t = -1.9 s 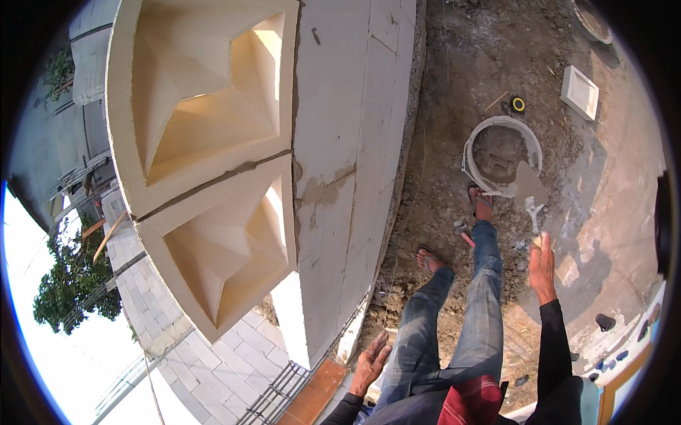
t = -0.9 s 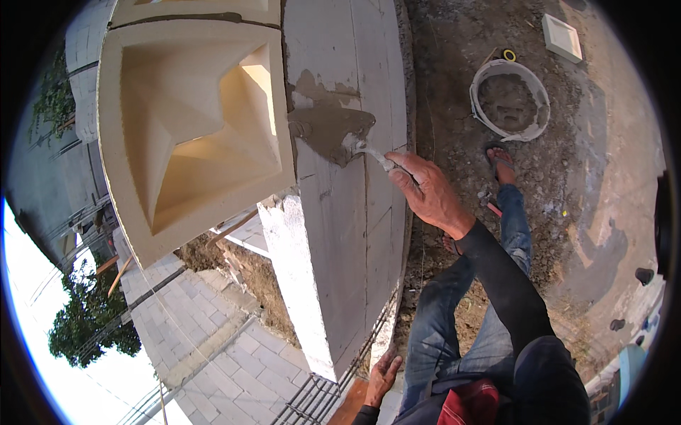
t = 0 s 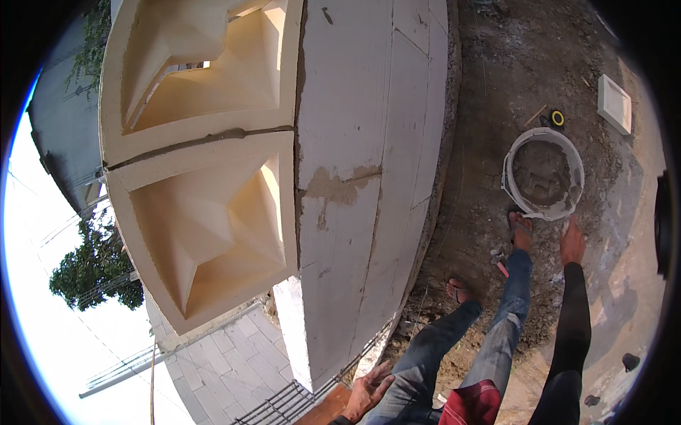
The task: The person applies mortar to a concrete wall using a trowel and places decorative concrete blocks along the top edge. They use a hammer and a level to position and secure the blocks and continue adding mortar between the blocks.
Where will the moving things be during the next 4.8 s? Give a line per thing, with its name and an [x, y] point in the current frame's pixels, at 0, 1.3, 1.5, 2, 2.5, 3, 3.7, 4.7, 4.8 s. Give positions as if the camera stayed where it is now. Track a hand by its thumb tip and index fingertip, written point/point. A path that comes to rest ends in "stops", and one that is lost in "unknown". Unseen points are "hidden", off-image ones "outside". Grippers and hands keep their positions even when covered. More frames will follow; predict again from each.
metal trowel with wooden handle: [568, 209] [242, 211] [367, 218] [580, 210] [552, 193] [485, 144] [556, 141] hidden [63, 73]
left hand: [390, 381]/[384, 364] [341, 386]/[319, 379] [349, 389]/[330, 381] [366, 376]/[350, 364] [325, 289]/[282, 277] [341, 261]/[323, 252] [361, 262]/[349, 246] [370, 253]/[292, 236] [369, 256]/[293, 237]
right hand: [563, 225]/[572, 214] [289, 284]/[287, 277] [414, 318]/[392, 289] [571, 228]/[578, 215] [518, 214]/[509, 194] [433, 156]/[443, 137] [541, 169]/[533, 157] unknown

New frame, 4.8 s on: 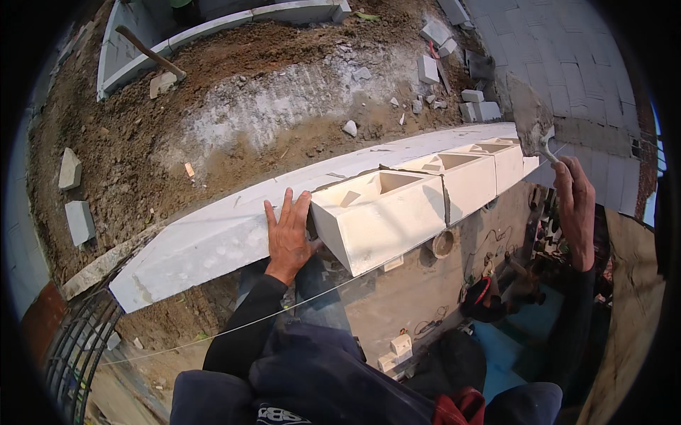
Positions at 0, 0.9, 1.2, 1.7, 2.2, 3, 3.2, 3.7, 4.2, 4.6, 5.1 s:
metal trowel with wooden handle: [537, 130] [398, 152] [402, 157] [411, 159] [433, 161] [528, 202] [509, 257] [406, 293] [330, 270] [391, 260] [529, 228]
left hand: [317, 239]/[304, 197] [311, 243]/[302, 217] [303, 242]/[295, 222] [292, 240]/[290, 226] [292, 239]/[291, 224] [293, 236]/[290, 218] [298, 231]/[286, 206] [279, 243]/[264, 223] [265, 219]/[236, 200] [285, 239]/[270, 211] [262, 257]/[216, 226]
right hand: [555, 164]/[549, 165] [415, 131]/[415, 130] [421, 135]/[420, 136] [429, 131]/[428, 132] [450, 130]/[451, 129] [547, 202]/[546, 191] [515, 277]/[514, 273] [392, 313]/[397, 310] [320, 277]/[326, 277] [349, 291]/[351, 292] [529, 262]/[528, 256]

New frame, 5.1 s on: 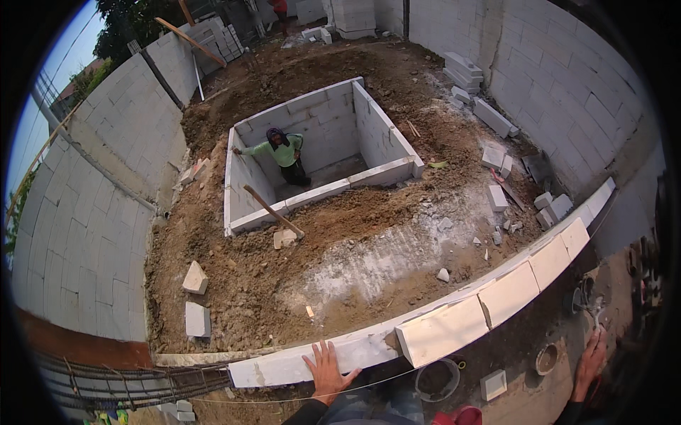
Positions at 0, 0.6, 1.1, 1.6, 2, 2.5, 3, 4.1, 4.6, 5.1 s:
metal trowel with wooden handle: [592, 306] [473, 275] [477, 288] [458, 299] [442, 308] [411, 302] [423, 310] [458, 292] [434, 287] [550, 267]
left hand: [362, 371]/[330, 344] [363, 385]/[324, 361] [362, 385]/[321, 362] [362, 385]/[323, 359] [364, 386]/[325, 360] [362, 385]/[323, 359] [362, 385]/[322, 360] [359, 380]/[317, 360] [357, 380]/[315, 361] [349, 378]/[318, 356]
right hand: [596, 338]/[598, 332] [491, 256]/[495, 252] [490, 265]/[495, 264] [476, 275]/[477, 275] [461, 286]/[460, 284] [435, 281]/[432, 276] [445, 291]/[444, 288] [479, 275]/[477, 275] [461, 271]/[460, 267] [558, 301]/[554, 299]

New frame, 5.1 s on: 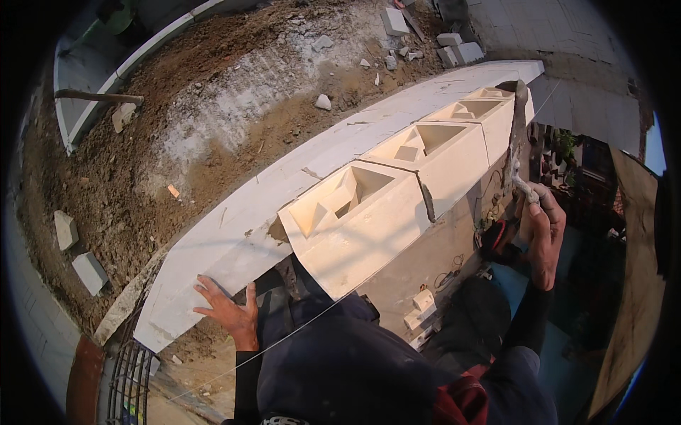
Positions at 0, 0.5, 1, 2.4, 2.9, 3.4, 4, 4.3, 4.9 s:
metal trowel with wooden handle: [517, 149] [445, 270] [441, 254] [388, 259] [464, 219] [450, 202] [455, 192] [444, 195] [440, 232]
left hand: [250, 285]/[203, 277] [242, 279]/[203, 262] [226, 271]/[189, 252] [240, 273]/[191, 245] [315, 250]/[266, 202] [314, 240]/[280, 207] [317, 241]/[279, 202] [310, 241]/[275, 201] [282, 247]/[239, 209]
right hand: [528, 205]/[518, 194] [431, 313]/[429, 306] [425, 300]/[419, 289] [374, 277]/[367, 278] [472, 259]/[466, 252] [466, 243]/[463, 231] [475, 231]/[473, 224] [468, 240]/[468, 224] [431, 265]/[415, 258]

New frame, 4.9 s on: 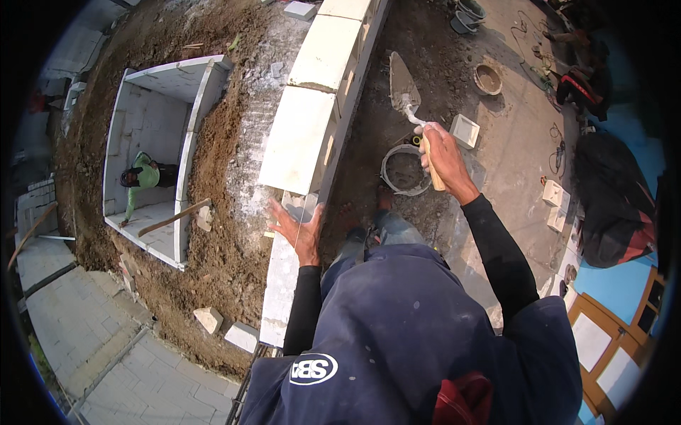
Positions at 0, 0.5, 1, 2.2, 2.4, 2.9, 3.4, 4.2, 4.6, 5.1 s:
metal trowel with wooden handle: [405, 96] [344, 143] [319, 202] [371, 16] [362, 32] [340, 99] [360, 183] [480, 37] outside outside
left hand: [322, 206]/[273, 200] [306, 255]/[268, 238] [302, 261]/[268, 243] [299, 277]/[261, 271] [298, 278]/[261, 272] [302, 274]/[266, 268] [308, 267]/[275, 259] [312, 257]/[288, 252] [321, 271]/[298, 265] [331, 282]/[306, 282]
right hand: [426, 126]/[417, 134] [350, 169]/[350, 165] [333, 224]/[329, 221] [379, 31]/[378, 34] [373, 50]/[371, 51] [355, 118]/[353, 113] [375, 203]/[372, 200] [494, 47]/[492, 55] outside outside

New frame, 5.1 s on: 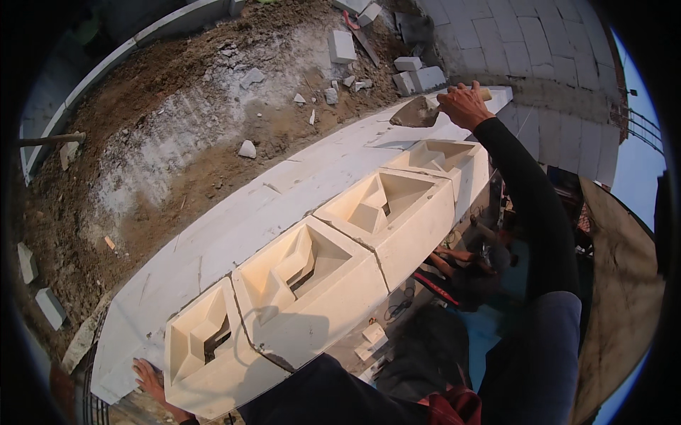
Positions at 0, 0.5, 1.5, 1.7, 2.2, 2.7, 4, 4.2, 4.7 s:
metal trowel with wooden handle: [422, 112] [415, 131] [386, 149] [361, 163] [262, 230] [325, 188] [360, 184] [368, 186] [424, 210]
right hand: [443, 107]/[446, 104] [434, 119]/[435, 115] [411, 134]/[411, 130] [389, 145]/[388, 139] [294, 197]/[293, 188] [352, 168]/[359, 163] [389, 150]/[389, 143] [400, 152]/[401, 145] [473, 168]/[471, 152]

